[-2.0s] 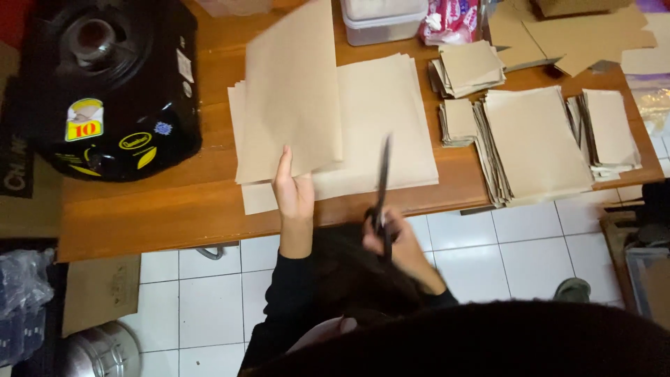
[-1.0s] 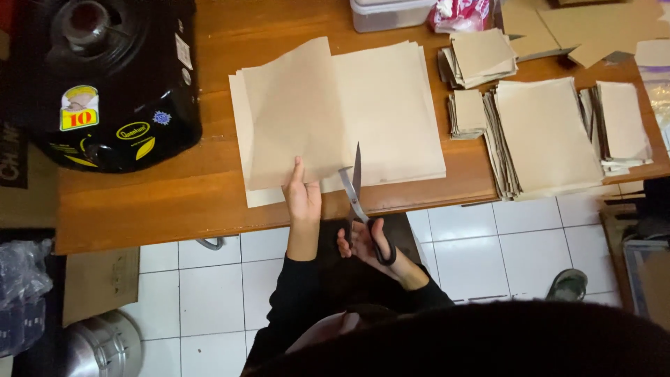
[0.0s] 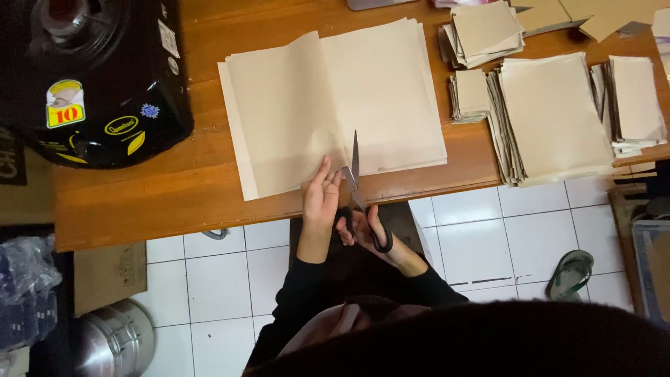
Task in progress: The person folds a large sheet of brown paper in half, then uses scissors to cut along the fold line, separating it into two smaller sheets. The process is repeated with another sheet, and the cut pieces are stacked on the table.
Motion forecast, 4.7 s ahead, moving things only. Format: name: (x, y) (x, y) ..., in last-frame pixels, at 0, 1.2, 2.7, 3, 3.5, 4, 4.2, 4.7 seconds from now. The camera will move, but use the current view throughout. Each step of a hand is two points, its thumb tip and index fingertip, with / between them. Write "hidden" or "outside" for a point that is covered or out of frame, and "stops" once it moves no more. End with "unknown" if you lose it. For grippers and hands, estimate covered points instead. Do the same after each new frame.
black-handled scissors: (358, 199) (355, 195) (352, 192) (355, 183) (354, 177) (354, 178) (352, 176) (384, 187)
left hand: (327, 162)/(321, 156) (332, 164)/(328, 158) (333, 162)/(337, 158) (339, 166)/(340, 162) (336, 164)/(347, 175) (339, 165)/(342, 167) (338, 165)/(342, 168) (214, 132)/(124, 78)
right hand: (374, 206)/(336, 227) (365, 202)/(341, 229) (362, 177)/(334, 214) (366, 176)/(334, 181) (364, 169)/(341, 198) (360, 173)/(339, 207) (357, 177)/(342, 205) (395, 222)/(413, 214)

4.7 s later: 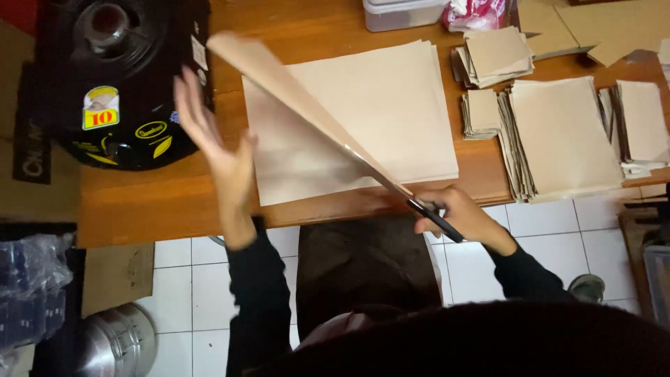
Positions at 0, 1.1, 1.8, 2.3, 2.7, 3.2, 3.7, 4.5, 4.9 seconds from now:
folded brown paper sheets: (309, 120) (324, 143) (329, 144) (331, 146) (329, 147) (333, 147) (342, 151) (351, 162) (352, 163)
left hand: (253, 134)/(177, 83) (262, 64)/(249, 54) (273, 71)/(259, 63) (275, 74)/(262, 71) (268, 75)/(256, 79) (274, 78)/(260, 83) (289, 82)/(274, 85) (304, 97)/(293, 93) (308, 100)/(297, 95)
right hand: (413, 229)/(430, 222) (401, 230)/(424, 228) (398, 228)/(419, 227) (398, 230)/(421, 228) (396, 229)/(421, 230) (400, 230)/(431, 222) (401, 225)/(432, 220) (395, 222)/(416, 217) (393, 221)/(415, 218)

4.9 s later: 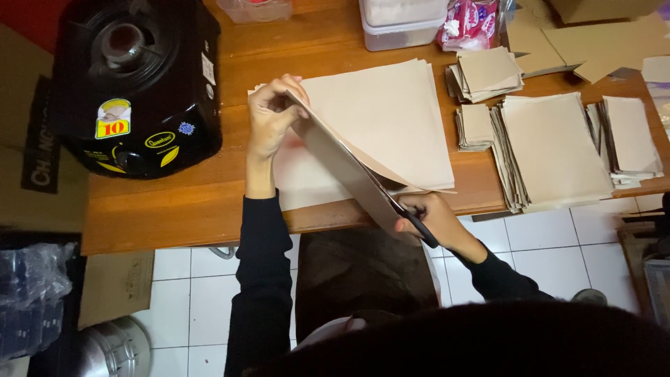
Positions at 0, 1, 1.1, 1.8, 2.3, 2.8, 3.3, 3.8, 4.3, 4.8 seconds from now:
black-handled scissors: (395, 203) (385, 200) (384, 199) (383, 196) (380, 193) (377, 190) (476, 129) (419, 152) (444, 147) (444, 147)
folded brown paper sheets: (352, 169) (349, 181) (349, 182) (353, 191) (355, 192) (356, 196) (337, 189) (329, 151) (336, 118) (315, 143)
left hand: (311, 110)/(301, 105) (319, 124)/(311, 122) (322, 127)/(313, 125) (339, 146)/(335, 142) (337, 153)/(332, 147) (343, 158)/(339, 151) (270, 151)/(266, 150) (250, 114)/(242, 113) (264, 103)/(259, 108) (252, 99)/(248, 113)
right hand: (391, 226)/(413, 224) (380, 221)/(404, 220) (376, 224)/(401, 225) (376, 220)/(401, 226) (373, 217)/(399, 223) (368, 214)/(395, 223) (449, 139)/(465, 160) (430, 166)/(444, 157) (408, 138)/(435, 93) (372, 147)/(388, 120)

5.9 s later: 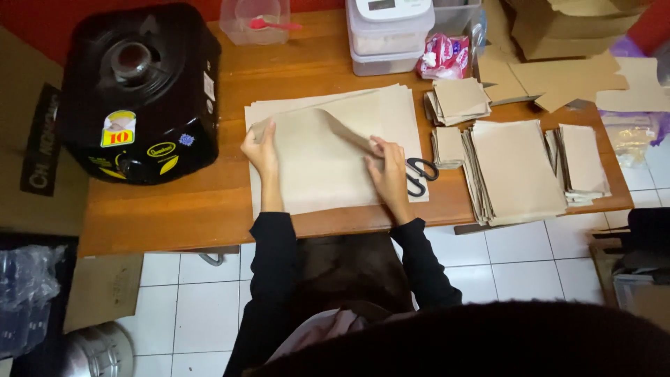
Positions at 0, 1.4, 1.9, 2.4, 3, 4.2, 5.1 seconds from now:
folded brown paper sheets: (333, 141) (325, 144) (331, 130) (334, 139) (335, 135) (334, 112) (329, 107)
brown paper half sheet: (309, 115) (323, 154) stops
left hand: (277, 120)/(274, 126) (279, 121)/(254, 111) (272, 121)/(269, 118) (272, 144)/(267, 145) (265, 136)/(268, 140) (276, 120)/(270, 117) (272, 118)/(266, 117)
right hand: (366, 158)/(371, 138) (378, 138)/(387, 128) (393, 132)/(402, 125) (397, 148)/(407, 140) (400, 139)/(410, 131) (394, 123)/(409, 109) (379, 124)/(394, 108)

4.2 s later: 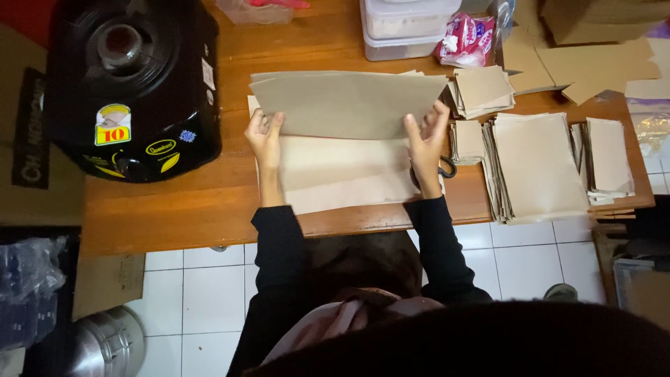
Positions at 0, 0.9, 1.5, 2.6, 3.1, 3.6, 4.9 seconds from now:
folded brown paper sheets: (347, 105) (341, 99) (340, 100) (342, 161) stops
left hand: (282, 112)/(275, 109) (277, 110)/(270, 108) (278, 110)/(273, 110) (340, 218)/(340, 205) (302, 208)/(312, 202) (300, 208)/(311, 204) (292, 193)/(305, 193)
right hand: (412, 118)/(430, 103) (397, 120)/(414, 102) (400, 118)/(411, 106) (388, 196)/(380, 191) (392, 198)/(384, 195) (391, 198)/(383, 195) (383, 186)/(392, 189)

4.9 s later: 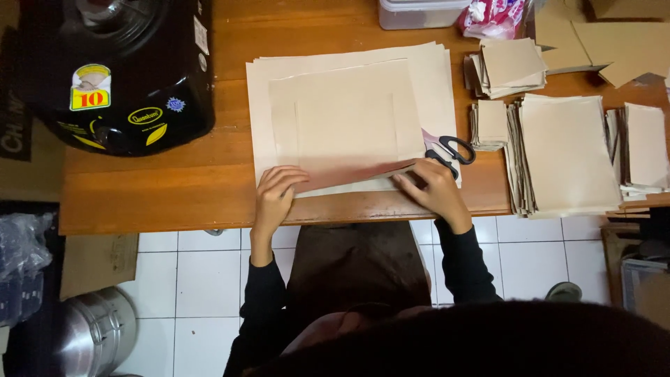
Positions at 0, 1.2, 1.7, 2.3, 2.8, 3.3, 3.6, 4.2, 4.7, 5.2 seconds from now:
folded brown paper sheets: (348, 145) (346, 149) (345, 145) (348, 149) (345, 127) stops
left hand: (294, 179)/(308, 180) (300, 183)/(308, 183) (299, 183)/(308, 182) (297, 181)/(309, 181) (300, 148)/(300, 155) (302, 152)/(298, 139) (304, 153)/(308, 145) stops
right hand: (395, 176)/(405, 180) (406, 170)/(392, 169) (400, 177)/(393, 169) (404, 174)/(394, 171) (390, 148)/(401, 152) (391, 150)/(401, 126) (390, 150)/(396, 130) stops

